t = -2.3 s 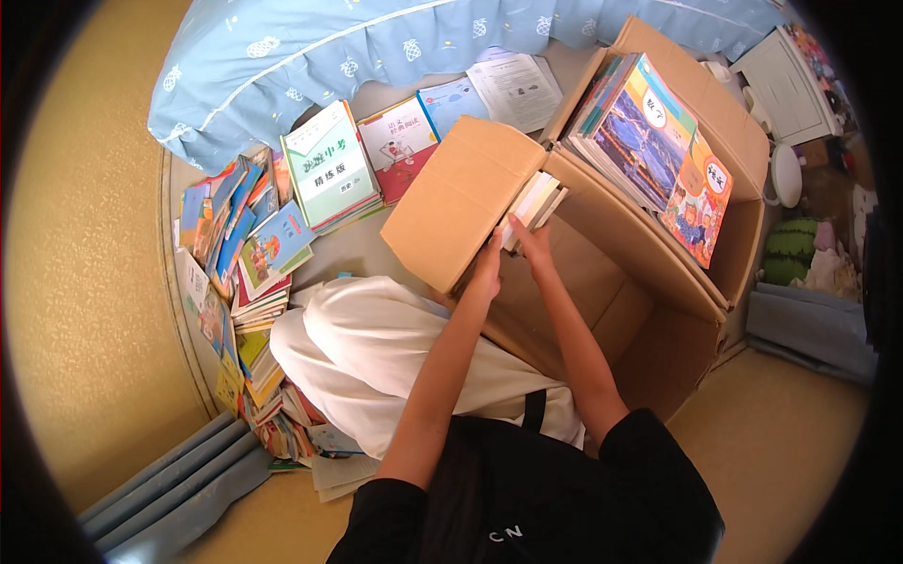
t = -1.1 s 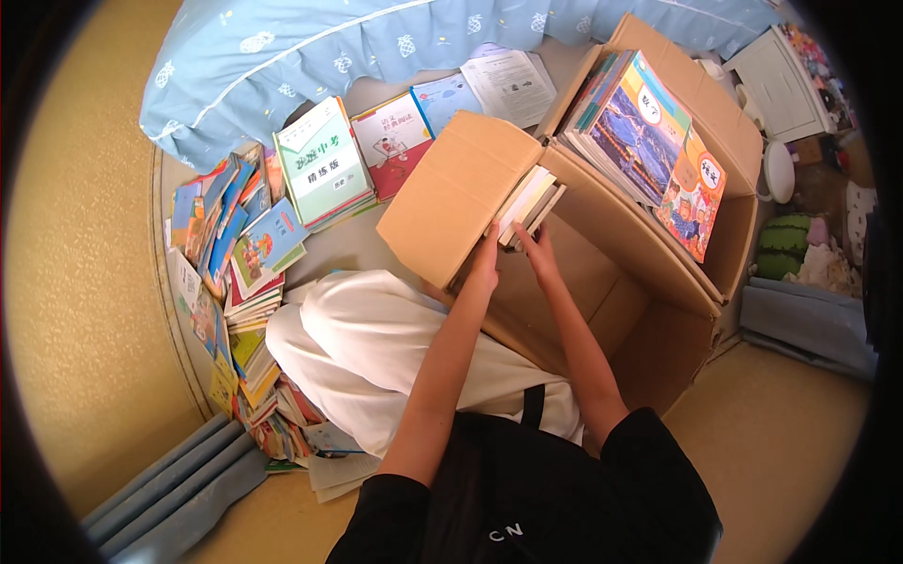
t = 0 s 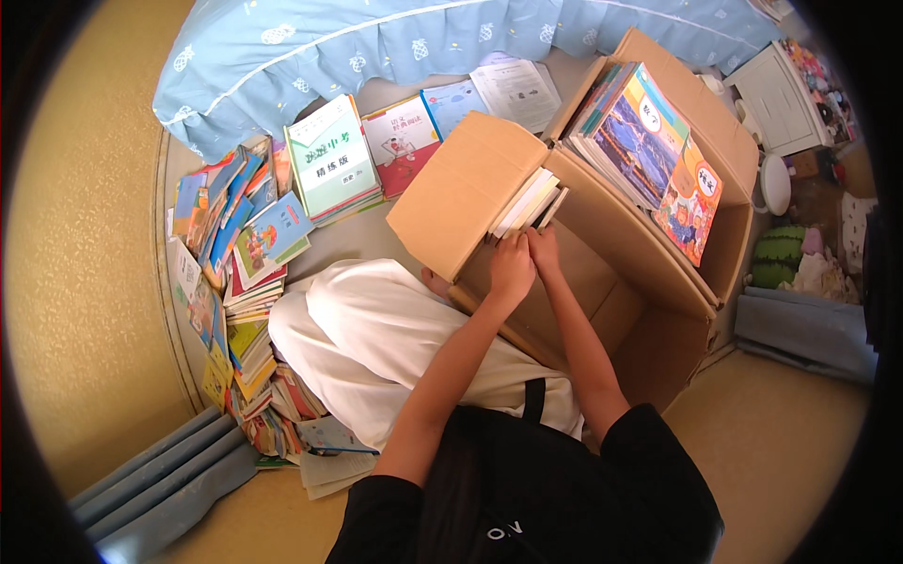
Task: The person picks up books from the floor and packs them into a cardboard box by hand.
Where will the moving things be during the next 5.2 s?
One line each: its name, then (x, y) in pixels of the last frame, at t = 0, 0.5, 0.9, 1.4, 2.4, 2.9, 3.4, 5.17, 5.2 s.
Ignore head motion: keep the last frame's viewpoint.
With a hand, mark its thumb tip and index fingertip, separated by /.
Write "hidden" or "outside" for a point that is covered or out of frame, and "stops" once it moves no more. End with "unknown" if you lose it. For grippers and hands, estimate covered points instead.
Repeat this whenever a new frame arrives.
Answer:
dark blue book: (552, 210) (556, 217) (561, 224) (564, 231) (548, 222) (529, 197) stops
bunch of cream-paged books: (535, 204) (538, 210) (540, 215) (546, 214) (561, 268) (561, 215) (566, 208) (536, 201) (537, 201)
left hand: (526, 253)/(525, 238) (520, 256)/(519, 232) (516, 248)/(512, 239) (529, 246)/(519, 239) (536, 251)/(535, 247) (531, 253)/(521, 242) (531, 252)/(525, 248) (527, 226)/(521, 223) (527, 226)/(521, 223)
right hand: (530, 228)/(541, 227) (532, 238)/(531, 235) (540, 241)/(543, 234) (555, 246)/(560, 244) (563, 241)/(565, 234) (513, 202)/(525, 198) (525, 212)/(518, 206) (525, 217)/(541, 210) (525, 217)/(540, 210)

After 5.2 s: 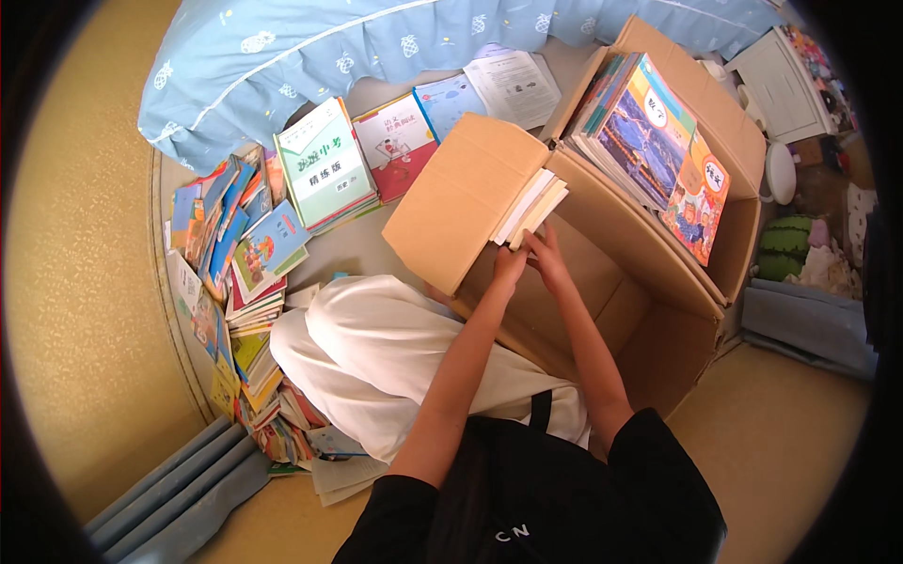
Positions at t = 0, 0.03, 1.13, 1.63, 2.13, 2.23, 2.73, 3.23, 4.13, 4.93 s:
dark blue book: (528, 207) (529, 207) (528, 211) (528, 211) (532, 222) (530, 222) (535, 222) (547, 217) (574, 240) (551, 243)
bunch of cream-paged books: (540, 213) (541, 213) (541, 218) (540, 217) (546, 233) (542, 238) (538, 245) (528, 243) (535, 214) (528, 212)
left hand: (531, 240)/(524, 235) (531, 240)/(524, 235) (528, 250)/(510, 241) (526, 248)/(509, 246) (533, 265)/(517, 266) (532, 266)/(515, 265) (532, 264)/(515, 263) (525, 255)/(502, 255) (525, 239)/(519, 244) (545, 256)/(543, 263)
right hand: (529, 233)/(545, 221) (528, 232)/(544, 221) (540, 235)/(558, 219) (532, 240)/(532, 217) (547, 243)/(543, 227) (545, 242)/(540, 228) (553, 236)/(536, 234) (573, 223)/(550, 213) (619, 247)/(612, 241) (565, 269)/(553, 257)

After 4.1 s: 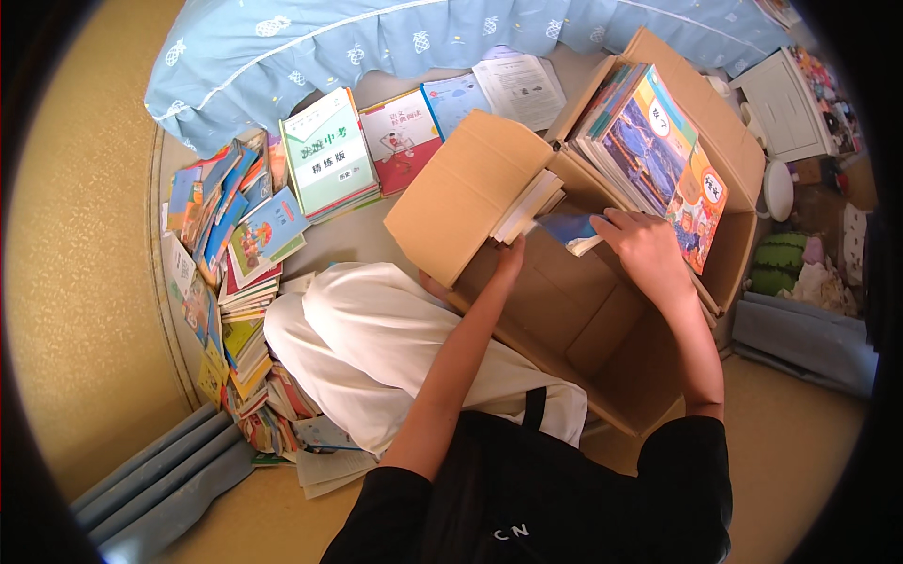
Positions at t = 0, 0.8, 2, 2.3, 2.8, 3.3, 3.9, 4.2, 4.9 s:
dark blue book: (574, 230) (552, 233) (547, 218) (544, 214) (541, 214) (546, 214) (546, 212) (546, 217) (548, 210)
left hand: (522, 232)/(515, 238) (541, 250)/(538, 258) (519, 234)/(519, 246) (518, 232)/(518, 240) (521, 228)/(517, 234) stops
right hand: (618, 237)/(612, 230) (564, 258)/(552, 246) (558, 218)/(566, 197) (539, 210)/(561, 192) (536, 207)/(558, 189) (535, 208)/(560, 204) (541, 211)/(557, 208) (540, 214)/(553, 211) (543, 211)/(555, 197)

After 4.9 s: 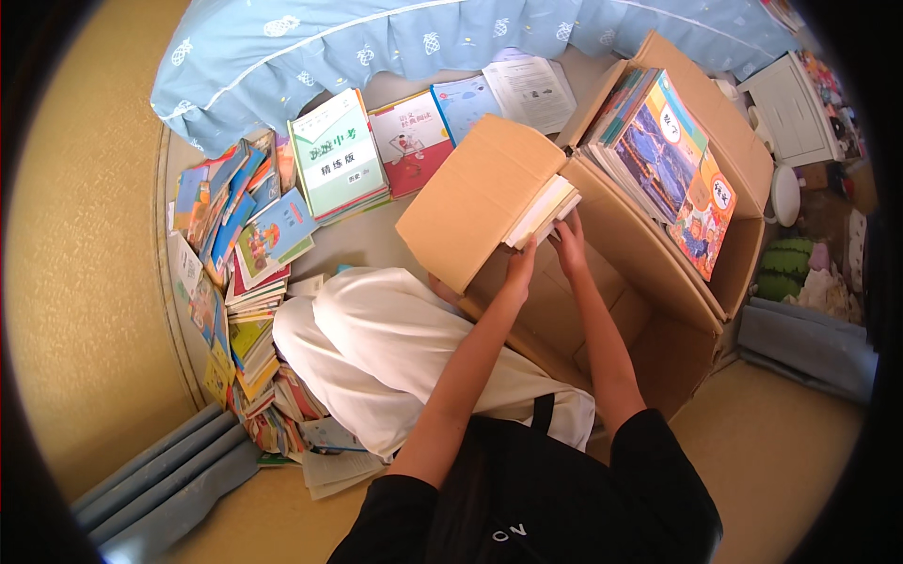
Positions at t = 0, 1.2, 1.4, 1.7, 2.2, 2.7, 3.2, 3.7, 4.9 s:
left hand: (533, 234)/(528, 243) (551, 263)/(532, 253) (545, 262)/(529, 247) (545, 259)/(532, 245) (545, 263)/(538, 255) (535, 260)/(529, 256) (546, 298)/(536, 296) (244, 371)/(248, 351) (220, 269)/(220, 268)
right hand: (558, 220)/(569, 206) (553, 230)/(563, 223) (549, 226)/(564, 216) (550, 229)/(572, 223) (561, 233)/(586, 223) (556, 221)/(562, 216) (570, 261)/(572, 248) (292, 336)/(280, 331) (256, 253)/(255, 238)

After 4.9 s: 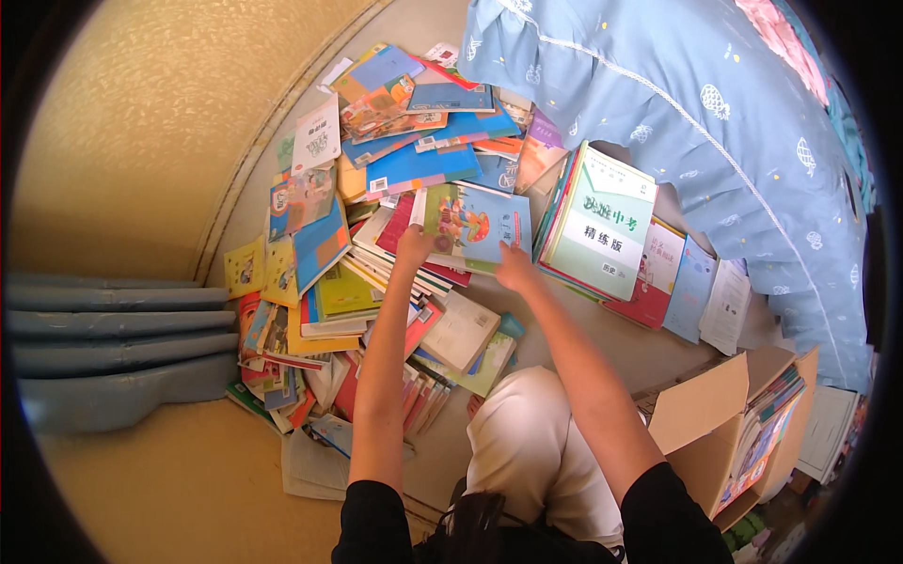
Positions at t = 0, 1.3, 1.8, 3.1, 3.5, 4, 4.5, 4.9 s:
light blue rabbit picture book: (477, 226) (476, 235) (638, 342) (677, 526) (697, 480) (721, 469) (697, 460) (674, 442)
left hand: (432, 235)/(422, 227) (436, 321)/(442, 296) outside outside outside/(718, 551) (730, 538)/(727, 529) (707, 509)/(708, 498) (698, 486)/(702, 474)
right hand: (498, 268)/(504, 246) (534, 318)/(544, 300) (754, 498)/(763, 451) outside outside/(757, 543) (735, 529)/(740, 519) (710, 487)/(712, 479) (702, 452)/(698, 448)

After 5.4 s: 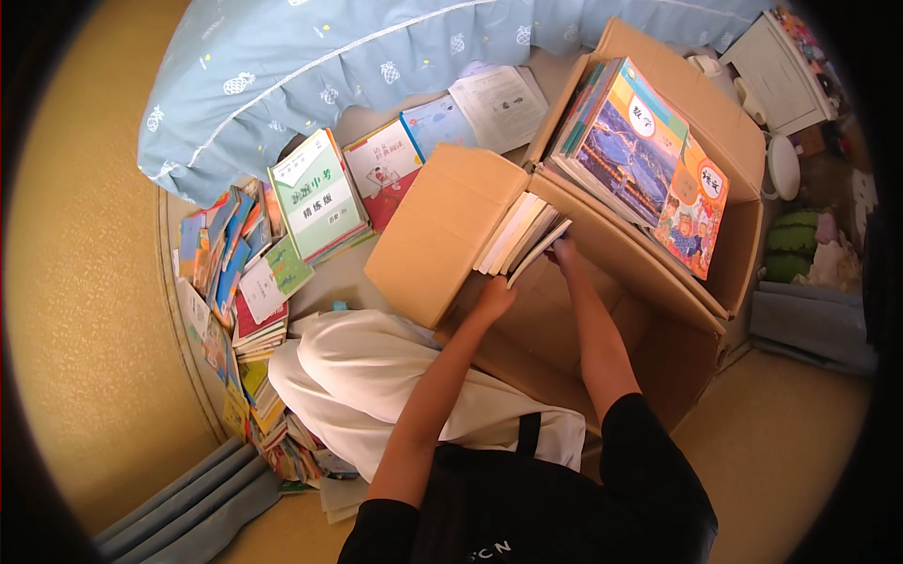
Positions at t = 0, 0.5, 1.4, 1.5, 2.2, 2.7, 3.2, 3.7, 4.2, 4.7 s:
light blue rabbit picture book: (539, 252) (542, 251) (531, 253) (533, 255) (535, 264) (548, 278) (554, 271) (591, 344) (530, 322) (505, 273)
bunch of cream-paged books: (516, 235) (516, 235) (516, 235) (516, 235) (512, 249) (530, 259) (537, 251) (529, 252) (543, 253) (558, 255)
left hand: (520, 285)/(508, 286) (526, 280)/(516, 288) (502, 298)/(499, 292) (499, 301)/(495, 295) (491, 307)/(481, 283) (506, 312)/(491, 281) (518, 303)/(498, 264) (507, 304)/(488, 268) (510, 297)/(513, 269) (512, 299)/(508, 278)
right hand: (551, 232)/(549, 232) (551, 233)/(552, 227) (512, 267)/(536, 250) (513, 269)/(536, 251) (512, 285)/(530, 270) (528, 297)/(537, 278) (536, 289)/(548, 271) (605, 378)/(624, 339) (540, 358)/(564, 324) (503, 284)/(533, 251)

